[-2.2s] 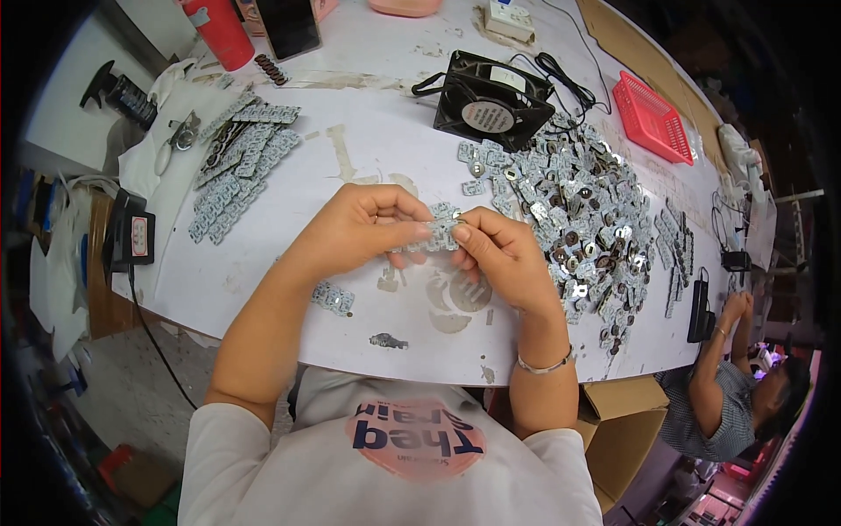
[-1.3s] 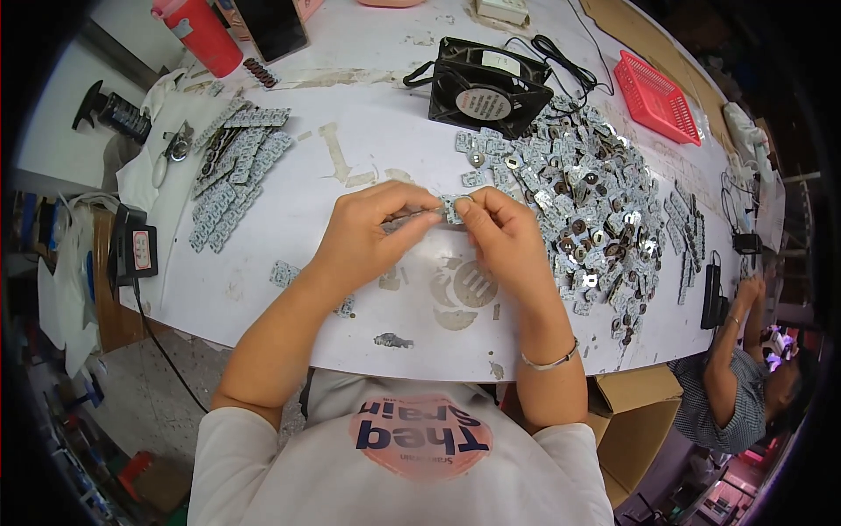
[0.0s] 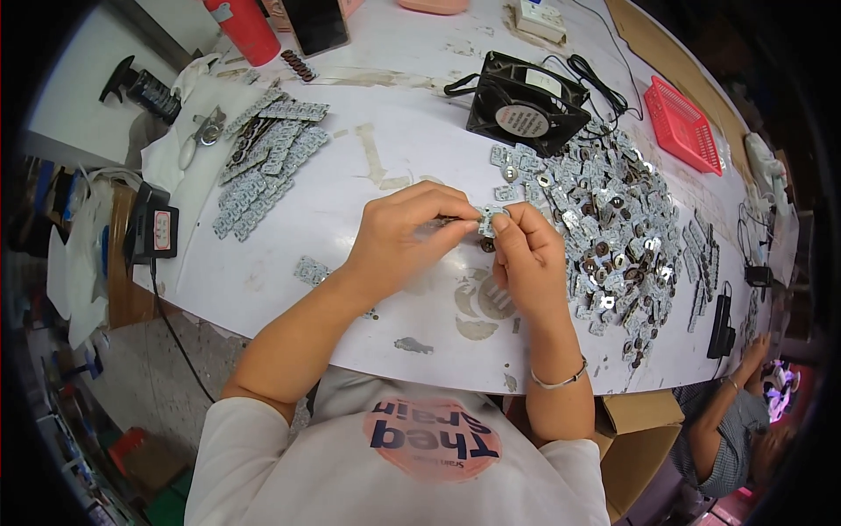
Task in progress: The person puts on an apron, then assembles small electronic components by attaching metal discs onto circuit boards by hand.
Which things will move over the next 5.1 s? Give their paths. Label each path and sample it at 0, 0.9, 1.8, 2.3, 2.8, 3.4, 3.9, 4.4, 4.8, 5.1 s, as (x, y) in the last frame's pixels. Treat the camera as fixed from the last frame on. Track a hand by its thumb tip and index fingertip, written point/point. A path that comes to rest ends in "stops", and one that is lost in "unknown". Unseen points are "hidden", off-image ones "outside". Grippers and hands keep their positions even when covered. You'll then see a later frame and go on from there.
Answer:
small round metal disc: (501, 217) hidden (498, 218) (492, 215) (491, 221) (489, 231) (496, 215) (497, 209) (489, 227) (487, 222)
left hand: (461, 227)/(469, 215) (470, 224)/(469, 211) (462, 224)/(471, 211) (461, 222)/(471, 207) (458, 225)/(458, 210) (454, 238)/(459, 222) (457, 218)/(463, 205) (459, 215)/(464, 198) (455, 225)/(455, 211) (453, 219)/(451, 206)
right hand: (494, 221)/(493, 238) (506, 216)/(503, 230) (494, 219)/(492, 236) (497, 220)/(495, 235) (494, 229)/(485, 242) (487, 234)/(481, 249) (493, 219)/(489, 232) (498, 216)/(495, 215) (487, 237)/(483, 257) (489, 231)/(480, 239)

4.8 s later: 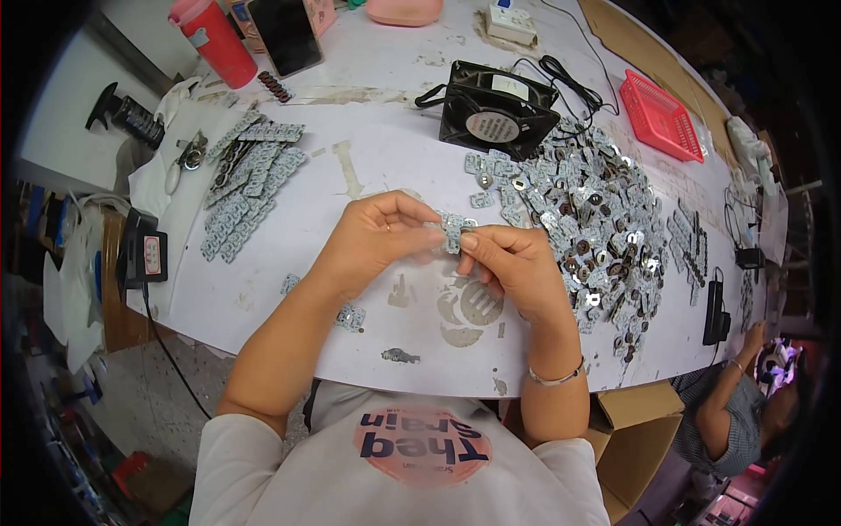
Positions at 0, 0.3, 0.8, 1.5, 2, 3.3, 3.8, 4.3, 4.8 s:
pale blue circuit board strip: (346, 314) (346, 314) (346, 314) (346, 314) (346, 314) (346, 314) (334, 296) (441, 219) (424, 227)
small round metal disc: (468, 235) (466, 231) (459, 248) (474, 225) (479, 220) (488, 220) (429, 248) (471, 218) (463, 232)
left hand: (434, 235)/(434, 222) (431, 230)/(430, 217) (432, 244)/(432, 233) (432, 227)/(439, 214) (436, 228)/(442, 214) (439, 230)/(435, 208) (337, 309)/(339, 286) (429, 223)/(429, 206) (419, 240)/(422, 220)
right hand: (466, 245)/(464, 264) (468, 239)/(460, 248) (456, 251)/(454, 266) (470, 228)/(467, 242) (478, 227)/(475, 233) (484, 225)/(488, 241) (435, 255)/(434, 259) (475, 220)/(464, 229) (466, 233)/(459, 254)

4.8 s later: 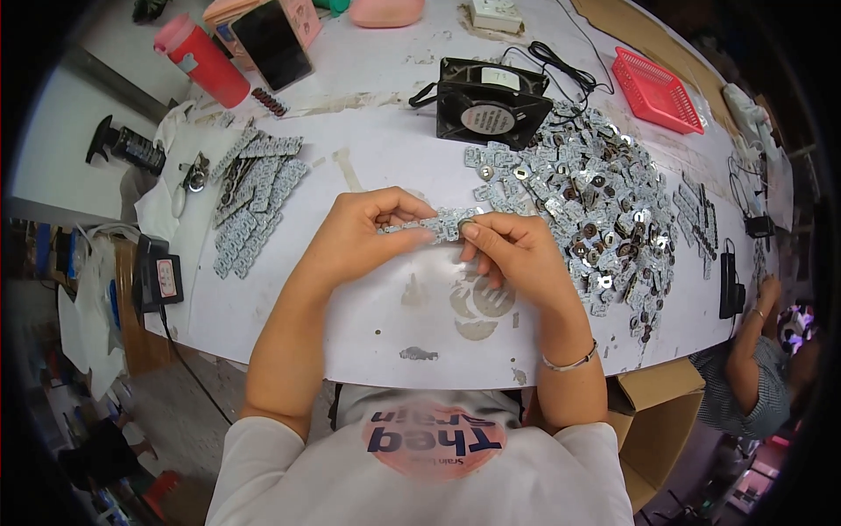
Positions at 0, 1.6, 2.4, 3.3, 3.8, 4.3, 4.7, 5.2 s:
pale blue circuit board strip: (428, 225) (437, 226) (447, 225) (446, 241) (452, 222) (451, 225) (442, 223) (455, 240)
small round metal disc: (468, 226) (475, 216) (484, 210) (476, 231) (483, 212) (488, 206) (475, 222) (472, 231)
left hand: (425, 238)/(427, 218) (440, 231)/(444, 210) (448, 225)/(451, 212) (442, 244)/(444, 230) (448, 226)/(453, 213) (446, 223)/(452, 211) (439, 222)/(441, 209) (446, 237)/(449, 226)
right hand: (471, 227)/(467, 249) (482, 221)/(481, 229) (482, 216)/(479, 231) (471, 237)/(476, 262) (481, 216)/(478, 233) (484, 213)/(479, 225) (475, 229)/(469, 237) (471, 233)/(472, 259)

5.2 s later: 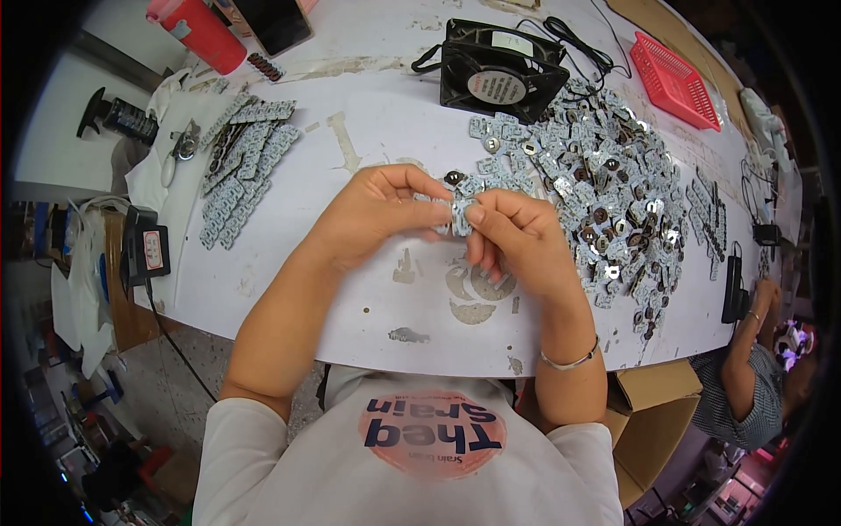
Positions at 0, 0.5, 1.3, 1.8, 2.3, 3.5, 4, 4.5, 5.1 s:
pale blue circuit board strip: (453, 214) (464, 192) (461, 195) (469, 195) (472, 192) (470, 194) (461, 201) (461, 204) (468, 192)
small round metal disc: (473, 206) (483, 187) (477, 202) (482, 191) (488, 187) (484, 186) (475, 195) (472, 198) (479, 185)
left hand: (444, 212)/(448, 199) (447, 195)/(450, 180) (447, 202)/(450, 188) (447, 195)/(451, 177) (447, 195)/(451, 180) (448, 201)/(455, 186) stops
right hand: (471, 208)/(472, 236) (481, 194)/(478, 214) (475, 208)/(473, 223) (479, 195)/(481, 220) (485, 190)/(483, 212) (485, 188)/(482, 209) (475, 209)/(465, 218) (472, 206)/(464, 218) (477, 188)/(471, 206)

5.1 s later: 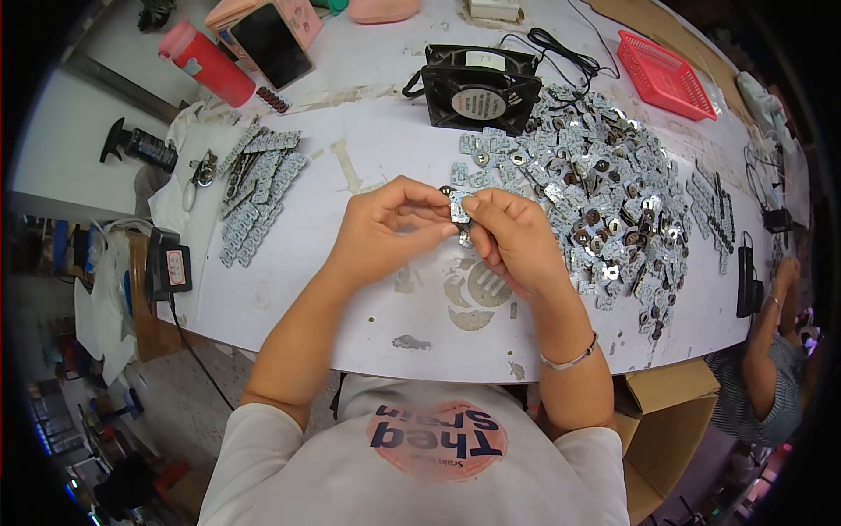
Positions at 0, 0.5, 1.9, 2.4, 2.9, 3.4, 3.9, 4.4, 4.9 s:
pale blue circuit board strip: hidden hidden (283, 133) (454, 201) (434, 206) (445, 212) (452, 221) (459, 204) (459, 210)
small round metal disc: (470, 199) (500, 187) (464, 205) (480, 190) (460, 203) (466, 206) (470, 214) (477, 199) (478, 201)
left hand: (441, 220)/(444, 202) (369, 135)/(367, 109) (300, 135)/(292, 101) (444, 229)/(459, 173) (425, 217)/(431, 178) (430, 212)/(439, 187) (435, 219)/(443, 206) (438, 210)/(440, 196) (442, 216)/(450, 195)
right hand: (468, 201)/(464, 219) (498, 193)/(506, 196) (466, 214)/(471, 214) (479, 196)/(475, 202) (462, 207)/(459, 213) (470, 209)/(466, 207) (467, 217)/(463, 225) (472, 204)/(471, 217) (485, 205)/(482, 209)

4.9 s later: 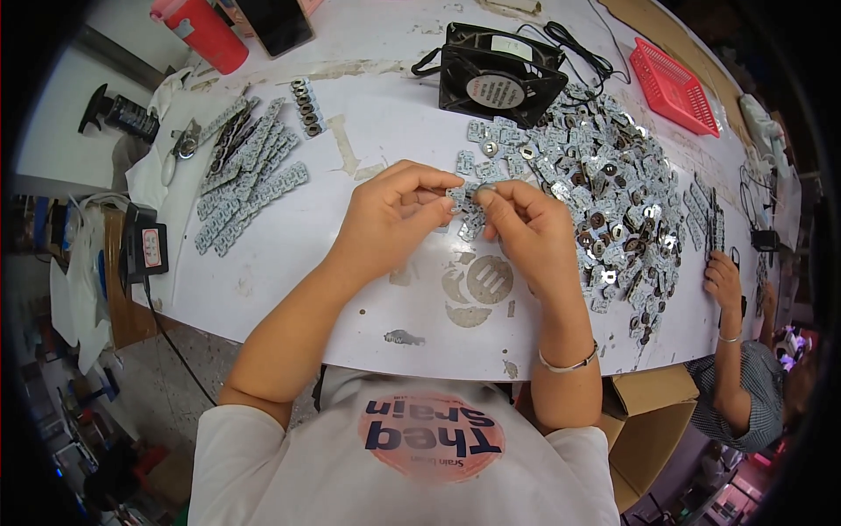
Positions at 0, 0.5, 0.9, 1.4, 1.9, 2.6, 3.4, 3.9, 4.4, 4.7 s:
pale blue circuit board strip: (464, 199) (463, 218) (469, 204) hidden hidden hidden hidden hidden hidden hidden
pale blue circuit board strip: (306, 107) (306, 107) (306, 107) (291, 91) (359, 176) (416, 167) (424, 197) (421, 202) (431, 224) (431, 208)
small round metal disc: (484, 191) (474, 211) (482, 197) (492, 189) (479, 193) (458, 199) (478, 194) (480, 193) (473, 215) (479, 198)
left hand: (446, 204)/(456, 183) (442, 215)/(457, 198) (454, 217)/(455, 199) (339, 109)/(331, 87) (351, 224)/(363, 176) (400, 169)/(394, 122) (423, 203)/(424, 191) (428, 214)/(432, 197) (431, 232)/(433, 220) (442, 215)/(442, 197)
right hand: (492, 196)/(487, 199) (474, 211)/(476, 235) (481, 198)/(481, 223) (491, 197)/(500, 205) (419, 229)/(420, 218) (461, 207)/(455, 205) (487, 195)/(474, 198) (482, 196)/(473, 213) (466, 220)/(458, 234) (478, 202)/(475, 211)

